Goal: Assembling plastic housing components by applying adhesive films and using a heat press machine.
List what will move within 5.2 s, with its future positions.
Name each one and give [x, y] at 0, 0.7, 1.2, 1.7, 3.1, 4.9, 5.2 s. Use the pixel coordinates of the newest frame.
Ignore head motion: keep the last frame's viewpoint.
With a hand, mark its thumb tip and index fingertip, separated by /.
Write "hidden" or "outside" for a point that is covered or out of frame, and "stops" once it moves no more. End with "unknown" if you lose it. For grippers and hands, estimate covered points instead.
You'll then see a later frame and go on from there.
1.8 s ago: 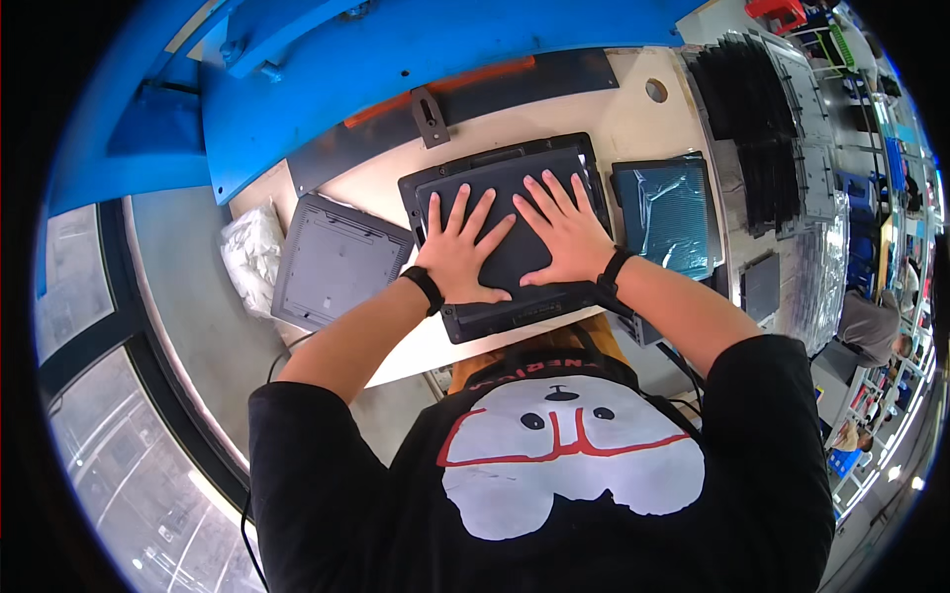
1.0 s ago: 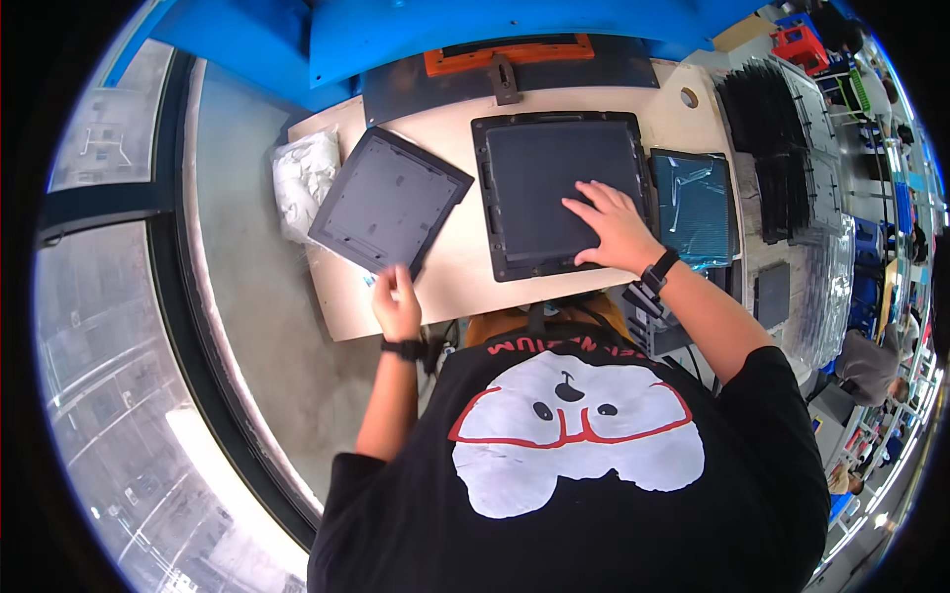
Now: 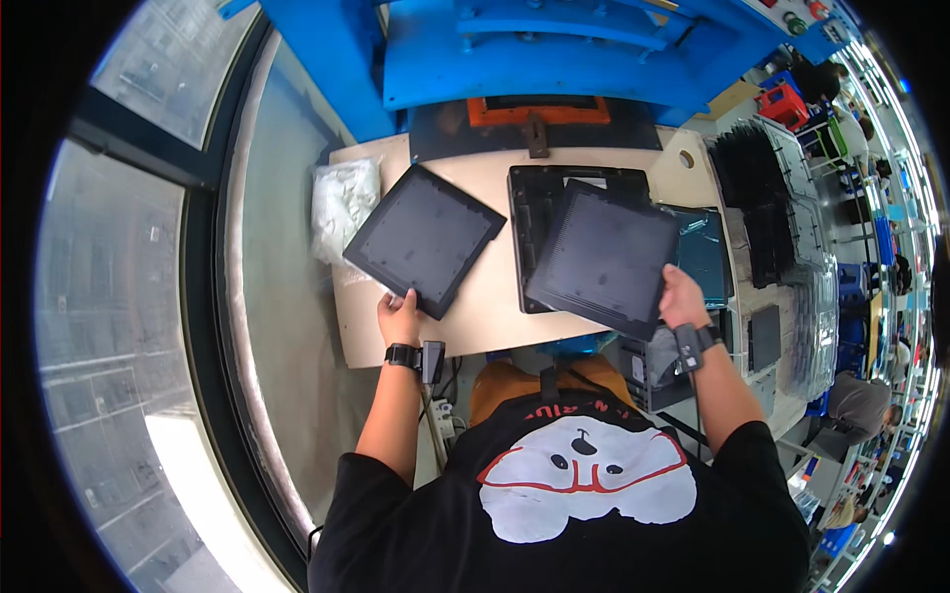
dark gray plastic housing panel: [606, 256] [585, 250] stops
dark gray plastic housing panel: [425, 240] [414, 290] [424, 307] [441, 281] [651, 249] [543, 107] [534, 96]
dark gray plastic housing panel: [537, 102] [519, 84] [507, 73] [504, 130] [782, 230] hidden hidden
left hand: [411, 290]/[389, 291] [408, 389]/[398, 384] [437, 396]/[427, 399] [400, 382]/[391, 360] [578, 304]/[570, 287] [489, 133]/[494, 117] [491, 127]/[490, 103]
right hand: [665, 264]/[657, 261] [479, 104]/[499, 74] [477, 90]/[494, 56] [505, 187]/[482, 166] [810, 252]/[799, 263] [577, 144]/[577, 111] [572, 135]/[575, 98]

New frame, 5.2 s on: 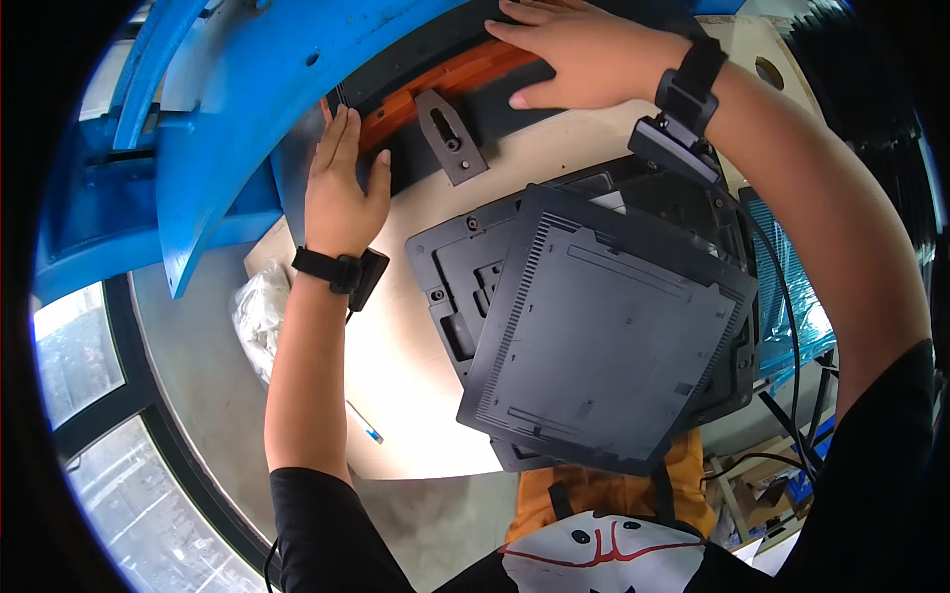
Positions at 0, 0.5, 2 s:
dark gray plastic housing panel: [423, 52] [439, 61] [396, 16]
left hand: [375, 149]/[354, 109] [383, 158]/[367, 108] [345, 80]/[332, 42]
right hand: [526, 96]/[507, 16] [551, 81]/[518, 21] [766, 380]/[761, 323]

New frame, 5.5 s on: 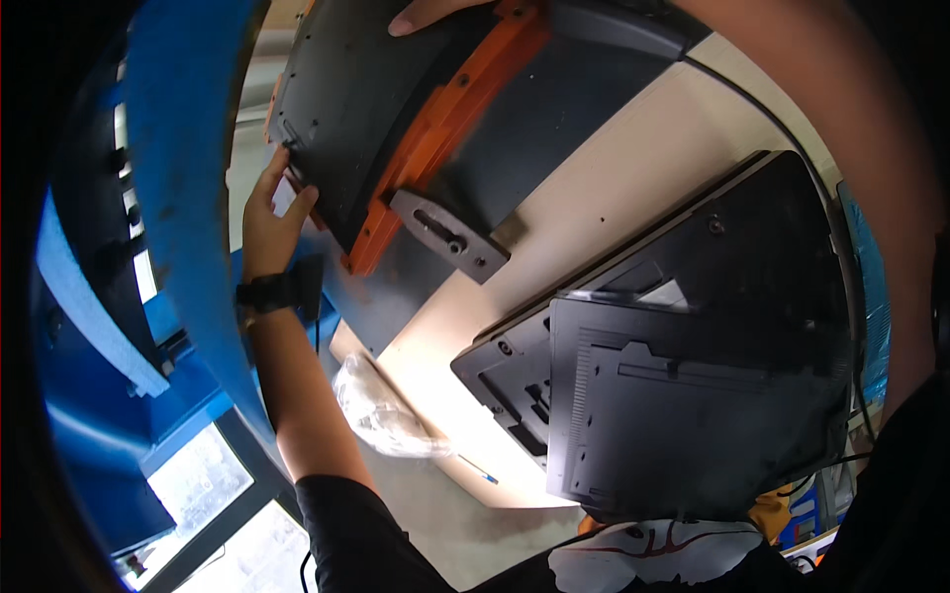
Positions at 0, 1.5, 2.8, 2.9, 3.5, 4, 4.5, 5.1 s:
dark gray plastic housing panel: [364, 104] [352, 106] [297, 276] [297, 276] [319, 151] [314, 115] [315, 98] [338, 65]
left hand: [309, 183]/[286, 142] [297, 141]/[272, 108] outside outside/[681, 576] [599, 526]/[589, 523] [554, 488]/[533, 480] [560, 496]/[550, 479] [562, 495]/[552, 479]
right hand: [403, 20]/outside [330, 24]/outside [396, 501]/[412, 450] [397, 455]/[393, 409] [334, 155]/[306, 86] [359, 138]/[304, 86] [331, 123]/[282, 86] [332, 72]/[299, 35]

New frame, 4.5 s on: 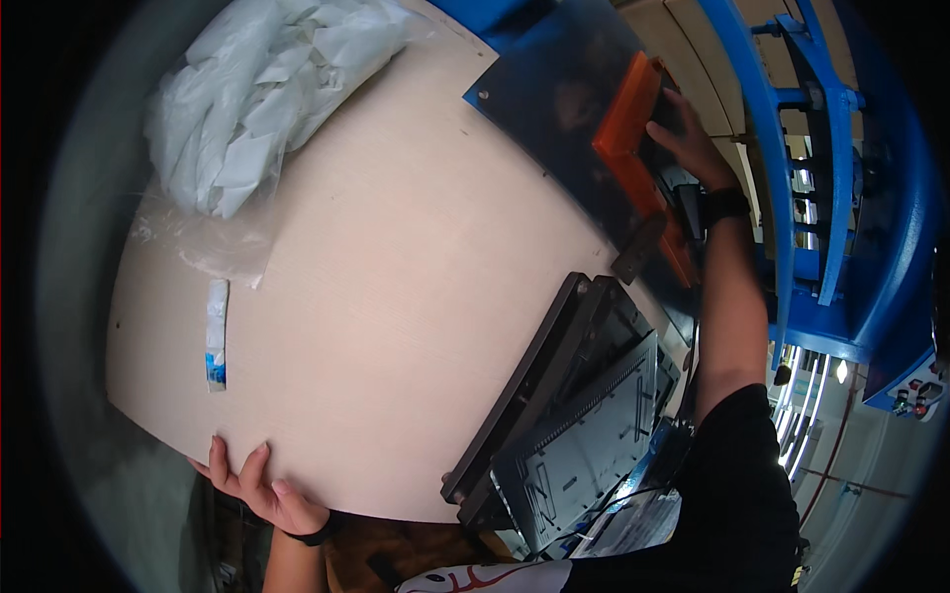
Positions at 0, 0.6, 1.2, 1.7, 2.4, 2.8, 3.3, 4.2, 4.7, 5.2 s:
dark gray plastic housing panel: [582, 442] [582, 442] [582, 442] [582, 442] [582, 442] [582, 442] [582, 442] [355, 317] [373, 302] hidden
dark gray plastic housing panel: [675, 141] [673, 152] [675, 163] [665, 179] [861, 421] hidden hidden hidden hidden hidden
left hand: [277, 482]/[258, 445] [275, 482]/[255, 446] [273, 484]/[253, 448] [277, 451]/[248, 423] unknown
right hand: [646, 126]/[670, 89] [669, 142]/[685, 117] [662, 173]/[681, 135] [656, 204]/[671, 176] [871, 400]/[891, 414] [880, 360]/[895, 388] [612, 538]/[614, 529] outside/[422, 592] outside outside

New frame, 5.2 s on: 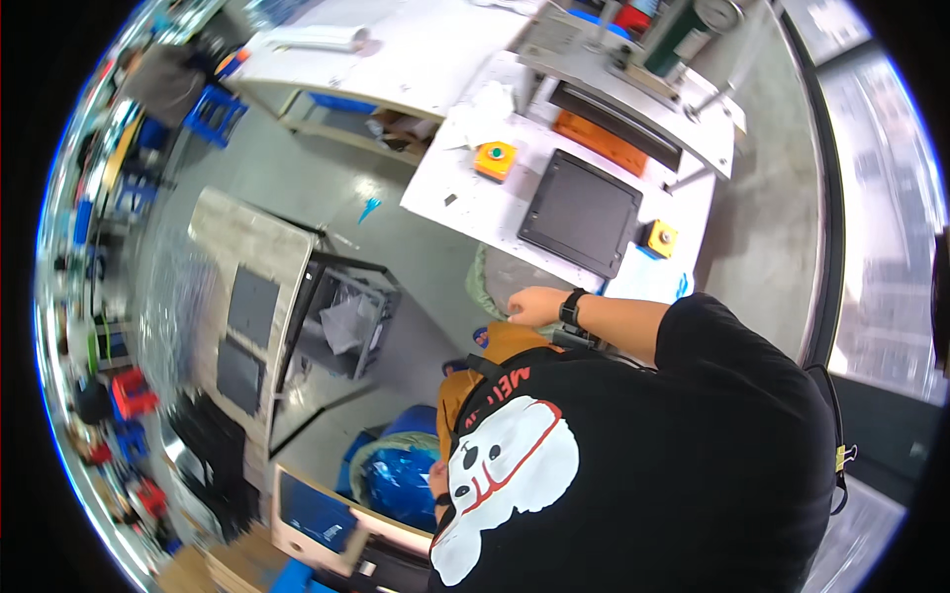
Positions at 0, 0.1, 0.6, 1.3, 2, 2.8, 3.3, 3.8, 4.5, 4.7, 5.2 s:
blue adhesive film: [653, 279] [653, 279] [653, 279] [701, 313] [715, 314] [554, 225] [415, 223] [548, 213] [621, 211] [611, 206] [599, 212]
clear film backing sheet: hidden hidden hidden hidden hidden [691, 312] [505, 337] hidden hidden hidden hidden
left hand: [437, 456]/[434, 455] [400, 432]/[402, 432] [437, 287]/[436, 282] [654, 348]/[663, 335] [666, 300]/[660, 301] [469, 168]/[503, 159] [368, 219]/[396, 200] [497, 200]/[520, 184] [543, 221]/[544, 197] [538, 229]/[523, 203] [539, 235]/[515, 227]
right hand: [516, 318]/[518, 309] [539, 313]/[542, 307] [661, 345]/[662, 351] [668, 347]/[663, 346] [689, 334]/[684, 336] [756, 330]/[755, 328] [550, 312]/[550, 313] [534, 292]/[519, 295] [663, 231]/[650, 228] [652, 216]/[646, 219] [645, 217]/[649, 220]

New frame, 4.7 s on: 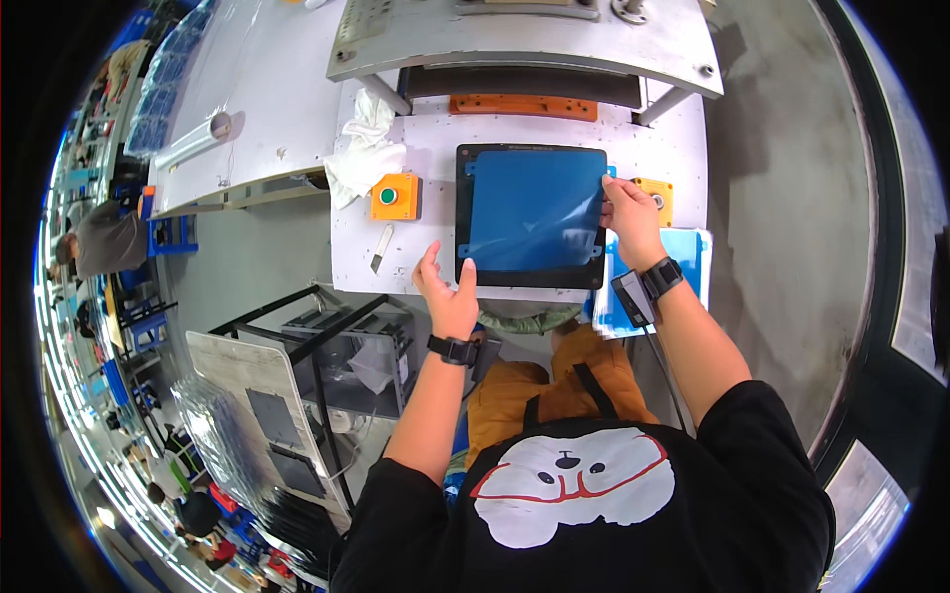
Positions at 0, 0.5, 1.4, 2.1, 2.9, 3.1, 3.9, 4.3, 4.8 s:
blue adhesive film: [536, 209] [534, 213] [521, 195] [505, 200] [528, 216] [530, 215] [522, 218] [511, 226] [511, 226]
left hand: [468, 266]/[437, 243] [477, 265]/[451, 260] [489, 261]/[461, 256] [480, 283]/[455, 273] [457, 230]/[455, 217] [466, 189]/[464, 176] [449, 210]/[447, 205] [324, 405]/[303, 405] [324, 425]/[305, 419]
right hand: [607, 178]/[601, 184] [600, 179]/[609, 175] [480, 257]/[485, 252] [482, 250]/[484, 247] [608, 176]/[609, 172] [603, 175]/[603, 176] [600, 267]/[598, 261] [578, 274]/[580, 273] [371, 395]/[375, 389]

